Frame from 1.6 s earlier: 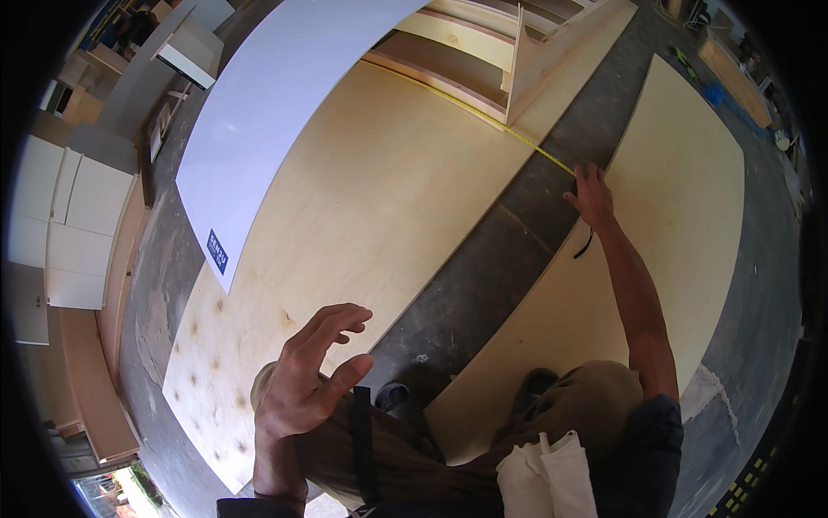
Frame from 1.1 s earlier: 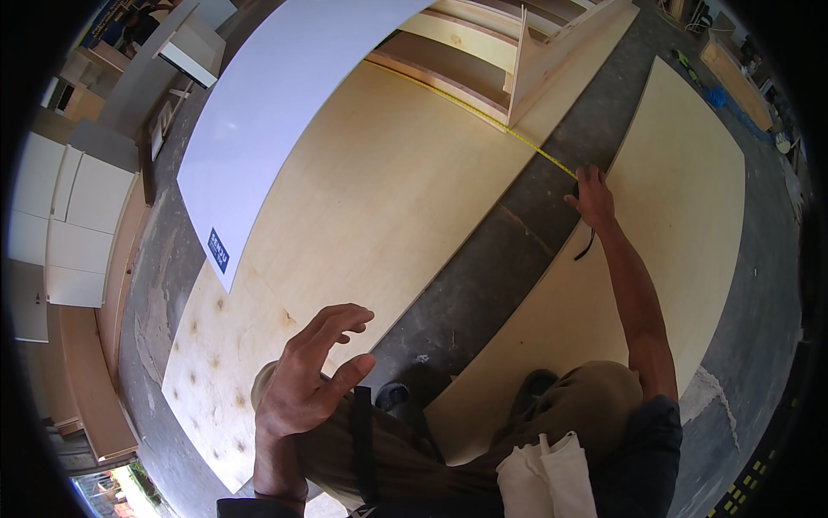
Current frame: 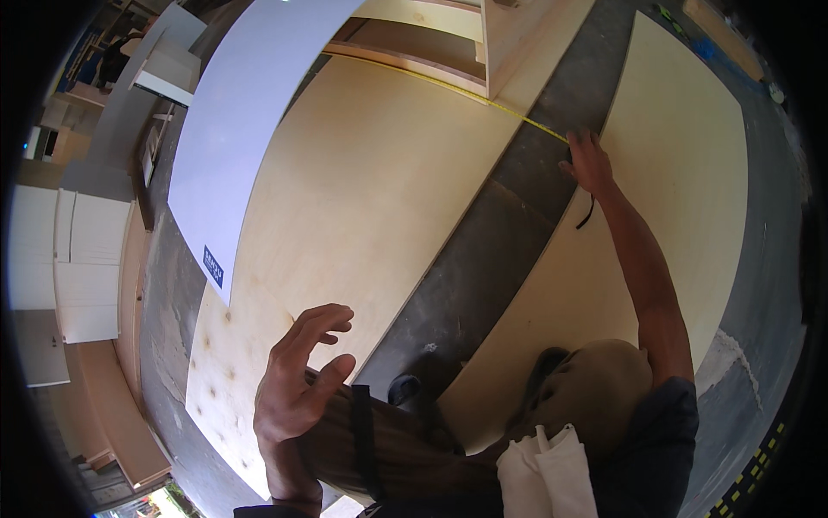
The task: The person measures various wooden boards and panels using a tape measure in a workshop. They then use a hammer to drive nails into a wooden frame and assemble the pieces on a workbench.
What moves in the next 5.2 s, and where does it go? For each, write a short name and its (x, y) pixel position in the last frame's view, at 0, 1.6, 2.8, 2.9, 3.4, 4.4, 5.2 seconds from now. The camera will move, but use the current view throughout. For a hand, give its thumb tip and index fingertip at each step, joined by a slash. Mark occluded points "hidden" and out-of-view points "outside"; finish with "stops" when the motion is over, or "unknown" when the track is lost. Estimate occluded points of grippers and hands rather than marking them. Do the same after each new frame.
left hand: (353, 359)/(348, 313) (358, 357)/(350, 310) outside/(335, 515) (287, 503)/(286, 480) outside unknown

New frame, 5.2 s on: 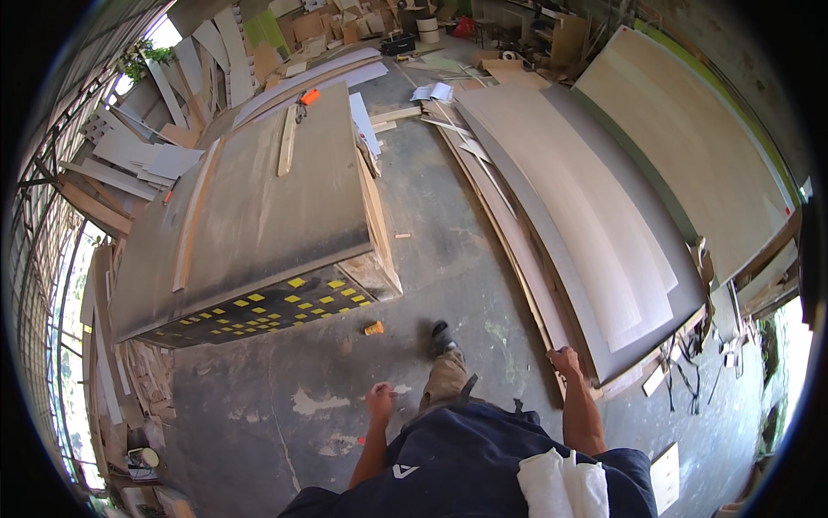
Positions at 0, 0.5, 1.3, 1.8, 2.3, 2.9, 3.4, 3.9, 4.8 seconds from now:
black tape measure with yellow blade: (559, 357) (541, 270) (469, 104) (460, 102) (421, 85) (360, 84) (319, 84) (277, 81) (226, 101)
left hand: (388, 386)/(389, 383) (391, 162)/(390, 159) (348, 108)/(346, 113) (346, 61)/(344, 62) (340, 64)/(338, 67) (328, 78)/(327, 82) (292, 104)/(291, 109) (276, 83)/(276, 86) (218, 123)/(218, 125)
right hand: (550, 354)/(556, 360) (528, 266)/(535, 276) (460, 103)/(465, 109) (454, 103)/(460, 105) (414, 86)/(422, 88) (354, 86)/(359, 88) (318, 86)/(321, 86) (279, 80)/(271, 83) (229, 107)/(228, 109)

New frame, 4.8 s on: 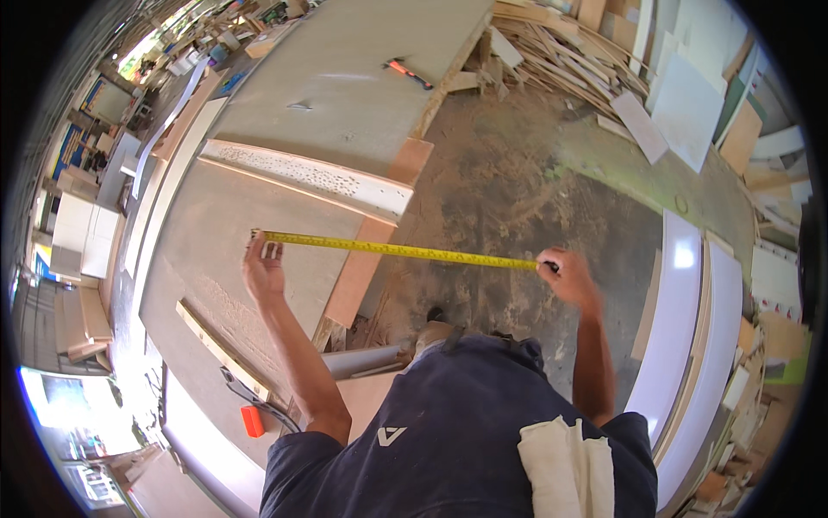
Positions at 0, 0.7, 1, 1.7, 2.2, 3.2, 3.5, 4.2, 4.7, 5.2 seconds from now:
black tape measure with yellow blade: (550, 267) (437, 214) (460, 222) (471, 229) (474, 223) (473, 231) (468, 236) (464, 243) stops
left hand: (260, 236)/(257, 234) (354, 262)/(360, 259) (341, 348)/(342, 345) (409, 296)/(408, 292) (400, 295)/(397, 293) (414, 289)/(388, 300) (416, 285)/(391, 298) (425, 281)/(399, 294) stops
right hand: (540, 266)/(539, 262) (432, 219)/(429, 216) (455, 232)/(454, 231) (466, 236)/(464, 235) (467, 232)/(465, 231) (467, 238)/(466, 237) (462, 244)/(462, 244) (457, 254)/(460, 250) stops

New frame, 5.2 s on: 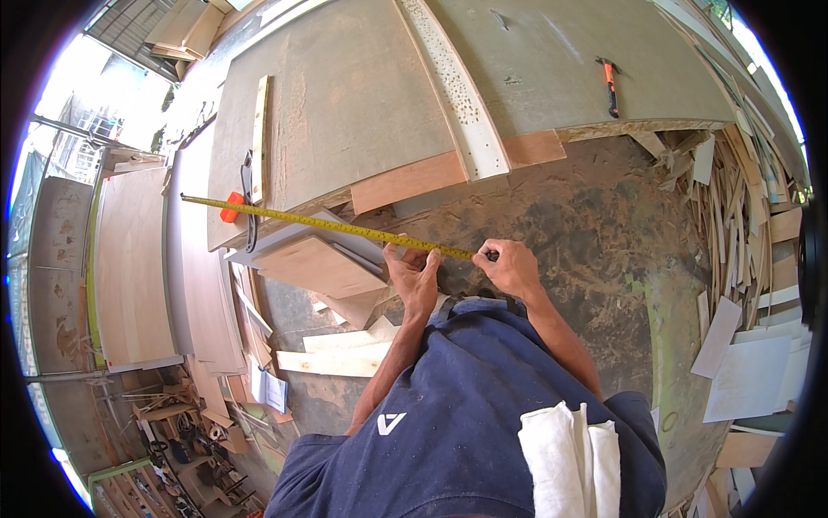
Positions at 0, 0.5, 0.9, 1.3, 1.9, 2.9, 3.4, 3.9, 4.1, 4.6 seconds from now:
black tape measure with yellow blade: (492, 256) (490, 256) (490, 257) (491, 256) (493, 257) (492, 261) (492, 261) (497, 261) (506, 261) (533, 236)
left hand: (434, 250)/(404, 237) (434, 252)/(372, 236) (434, 253)/(380, 231) (431, 252)/(373, 232) (446, 258)/(396, 225) (454, 265)/(408, 230) (462, 266)/(417, 230) (471, 266)/(428, 228) (468, 270)/(422, 238) (437, 226)/(406, 206)
right hand: (476, 257)/(484, 257) (476, 257)/(483, 258) (476, 257)/(483, 257) (478, 256)/(485, 257) (478, 258)/(486, 258) (477, 261)/(485, 261) (478, 262)/(484, 261) (483, 262)/(489, 261) (491, 260)/(495, 259) (530, 212)/(530, 216)

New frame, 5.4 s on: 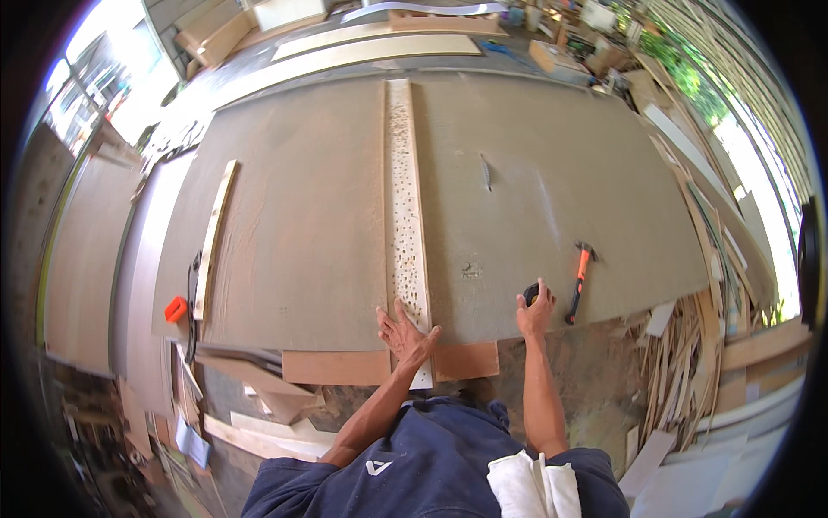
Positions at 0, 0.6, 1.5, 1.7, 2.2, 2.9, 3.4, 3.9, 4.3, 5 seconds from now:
black tape measure with yellow blade: (533, 295) (544, 281) (494, 292) (504, 284) (555, 239) (537, 187) stops
left hand: (436, 332)/(394, 302) (417, 324)/(383, 305) (473, 286)/(461, 279) (496, 281)/(490, 279) (412, 244)/(403, 236) (423, 304)/(376, 283) (424, 305)/(376, 285) stops
right hand: (520, 299)/(540, 280) (536, 289)/(555, 265) (494, 294)/(494, 275) (491, 294)/(498, 267) (544, 242)/(542, 238) (535, 186)/(535, 185) stops

